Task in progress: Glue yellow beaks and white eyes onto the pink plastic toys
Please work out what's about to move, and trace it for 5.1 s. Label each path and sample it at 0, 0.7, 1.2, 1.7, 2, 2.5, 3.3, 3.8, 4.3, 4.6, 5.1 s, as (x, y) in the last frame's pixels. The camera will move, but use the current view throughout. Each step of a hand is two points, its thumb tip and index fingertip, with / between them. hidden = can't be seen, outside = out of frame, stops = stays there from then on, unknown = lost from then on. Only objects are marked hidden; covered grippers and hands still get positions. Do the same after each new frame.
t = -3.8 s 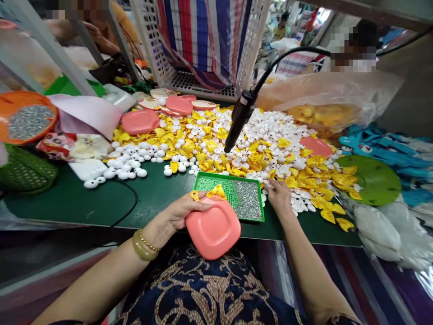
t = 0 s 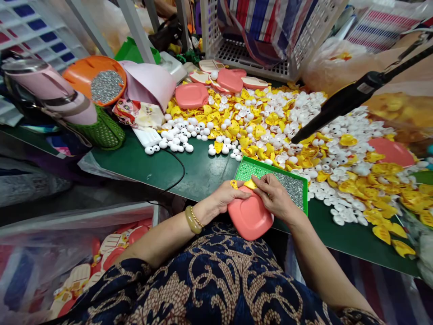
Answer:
pink plastic toy body: (250, 214) (249, 201) (230, 198) (229, 201) (230, 198) (234, 194) (236, 196) (212, 194) (216, 194) (244, 187) (218, 168)
yellow upper beak piece: (250, 184) (260, 176) (240, 174) (233, 175) (233, 172) (237, 168) (238, 171) (209, 168) (218, 171) (241, 178) (258, 189)
white plastic eye pair: hidden hidden hidden hidden hidden hidden hidden (224, 146) (234, 145) (255, 159) (263, 178)
yellow beak piece: hidden hidden hidden hidden hidden (290, 124) (263, 159) hidden hidden hidden hidden
left hand: (254, 197)/(254, 190) (259, 181)/(263, 184) (245, 183)/(244, 182) (241, 182)/(237, 185) (238, 178)/(235, 181) (243, 176)/(242, 176) (244, 179)/(241, 178) (214, 173)/(214, 175) (223, 179)/(224, 177) (247, 187)/(240, 184) (246, 187)/(264, 165)
right hand: (257, 188)/(248, 177) (258, 182)/(258, 179) (245, 179)/(241, 177) (245, 174)/(239, 171) (238, 152)/(240, 153) (295, 124)/(290, 133) (266, 159)/(262, 158) (225, 143)/(221, 138) (231, 151)/(228, 140) (258, 167)/(255, 156) (267, 181)/(264, 170)

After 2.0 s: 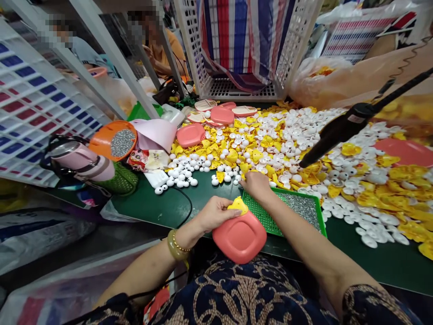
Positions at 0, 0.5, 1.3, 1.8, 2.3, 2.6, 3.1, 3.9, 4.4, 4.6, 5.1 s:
pink plastic toy body: (239, 236) (243, 230) (245, 232) (221, 232) (224, 232) (249, 225) (221, 209) (220, 211) (217, 211) (218, 212) (224, 215)
yellow upper beak piece: (238, 206) (242, 201) (244, 204) (216, 204) (224, 207) (246, 215) (263, 227) (262, 228) (264, 225) (262, 220) (230, 196)
white plastic eye pair: hidden hidden hidden (227, 176) (236, 176) (255, 195) (266, 215) (263, 218) (264, 218) (263, 211) (233, 188)
yellow beak piece: hidden (286, 146) (267, 184) hidden hidden hidden hidden hidden hidden hidden hidden
left hand: (243, 214)/(242, 215) (248, 210)/(248, 208) (250, 212)/(248, 210) (220, 210)/(221, 210) (229, 217)/(231, 212) (252, 226)/(246, 221) (251, 226)/(264, 201) (243, 226)/(258, 206) (246, 224)/(258, 209) (253, 221)/(255, 211) (240, 206)/(241, 197)
right hand: (243, 178)/(245, 179) (291, 145)/(289, 154) (270, 184)/(267, 182) (228, 173)/(224, 168) (234, 183)/(230, 172) (260, 202)/(254, 192) (271, 217)/(264, 209) (267, 220)/(259, 211) (270, 221)/(259, 212) (265, 225)/(261, 202) (302, 166)/(345, 140)

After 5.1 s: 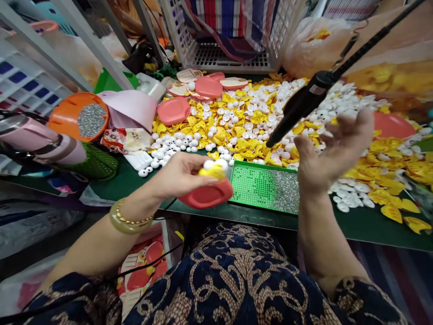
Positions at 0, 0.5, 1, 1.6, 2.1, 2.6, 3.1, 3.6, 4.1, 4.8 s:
pink plastic toy body: (206, 192) (241, 204) (246, 206) (251, 210) (256, 213) (259, 211) (263, 212) (254, 210) (254, 210) (250, 205)
black electric screwdriver: (300, 107) (295, 134) (291, 156) (293, 157) (312, 158) (328, 159) (334, 163) (307, 165) (302, 167) (294, 163)
yellow upper beak piece: (213, 172) (236, 178) (242, 180) (244, 184) (249, 187) (249, 186) (253, 184) (250, 184) (250, 184) (250, 178)
white plastic eye pair: (216, 164) (234, 172) (239, 175) (243, 179) (248, 181) (250, 179) (254, 177) (249, 179) (249, 179) (248, 173)
left hand: (223, 181)/(225, 173) (239, 182)/(237, 182) (245, 183)/(244, 184) (247, 187)/(246, 187) (253, 190)/(252, 189) (248, 191)/(255, 184) (250, 188)/(256, 186) (253, 189)/(252, 188) (253, 188)/(252, 188) (253, 181)/(247, 183)

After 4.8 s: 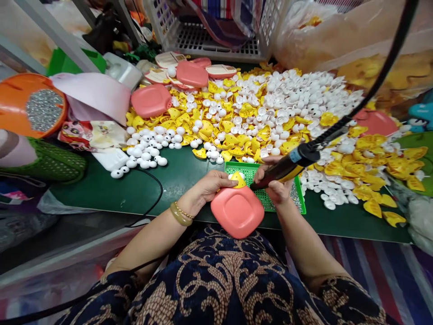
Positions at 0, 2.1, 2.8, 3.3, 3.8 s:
black electric screwdriver: (286, 167) hidden (287, 164) (301, 167) (290, 168)

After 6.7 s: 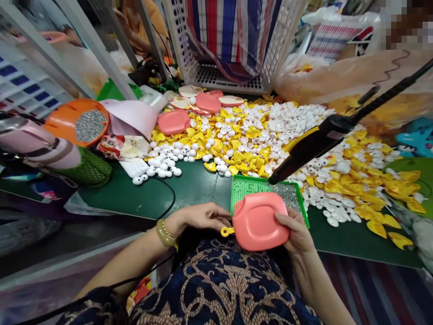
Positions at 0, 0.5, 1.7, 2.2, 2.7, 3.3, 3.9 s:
pink plastic toy body: (261, 221) (208, 202) (216, 203) (220, 209) (231, 211) (239, 208) (238, 212)
yellow upper beak piece: hidden hidden hidden hidden (264, 141) (254, 167) (257, 189)
yellow lower beak piece: hidden hidden hidden hidden hidden (259, 160) (271, 168)
left hand: (226, 236)/(238, 225) (203, 191)/(205, 189) (211, 190)/(215, 190) (217, 195)/(220, 195) (229, 196)/(229, 196) (239, 195)/(239, 194) (237, 196)/(237, 196)
right hand: (275, 211)/(273, 204) (232, 203)/(232, 201) (217, 140)/(220, 134) (247, 146)/(249, 147) (258, 149)/(262, 148) (256, 166)/(257, 166) (276, 171)/(272, 167)

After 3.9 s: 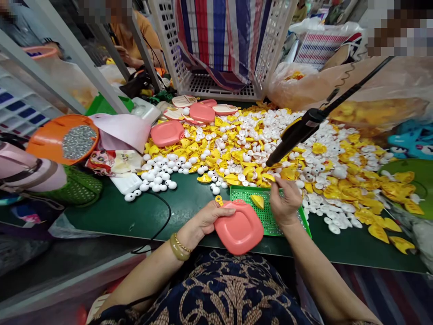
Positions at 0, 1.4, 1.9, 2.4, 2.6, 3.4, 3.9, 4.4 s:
pink plastic toy body: (239, 227) (244, 231) (247, 235) (248, 239) (248, 238) (245, 240) (243, 232) (238, 235)
yellow lower beak piece: (270, 178) (254, 203) (257, 204) (259, 204) (258, 203) (255, 204) (249, 199) (242, 201)
left hand: (237, 210)/(237, 209) (245, 222)/(246, 217) (248, 222)/(248, 217) (250, 221)/(249, 219) (249, 220)/(249, 217) (247, 220)/(248, 217) (245, 215)/(243, 214) (237, 215)/(246, 206)
right hand: (276, 181)/(271, 177) (260, 206)/(252, 208) (260, 205)/(270, 222) (262, 206)/(271, 224) (262, 206)/(270, 224) (259, 206)/(267, 223) (254, 199)/(259, 215) (247, 197)/(247, 211)

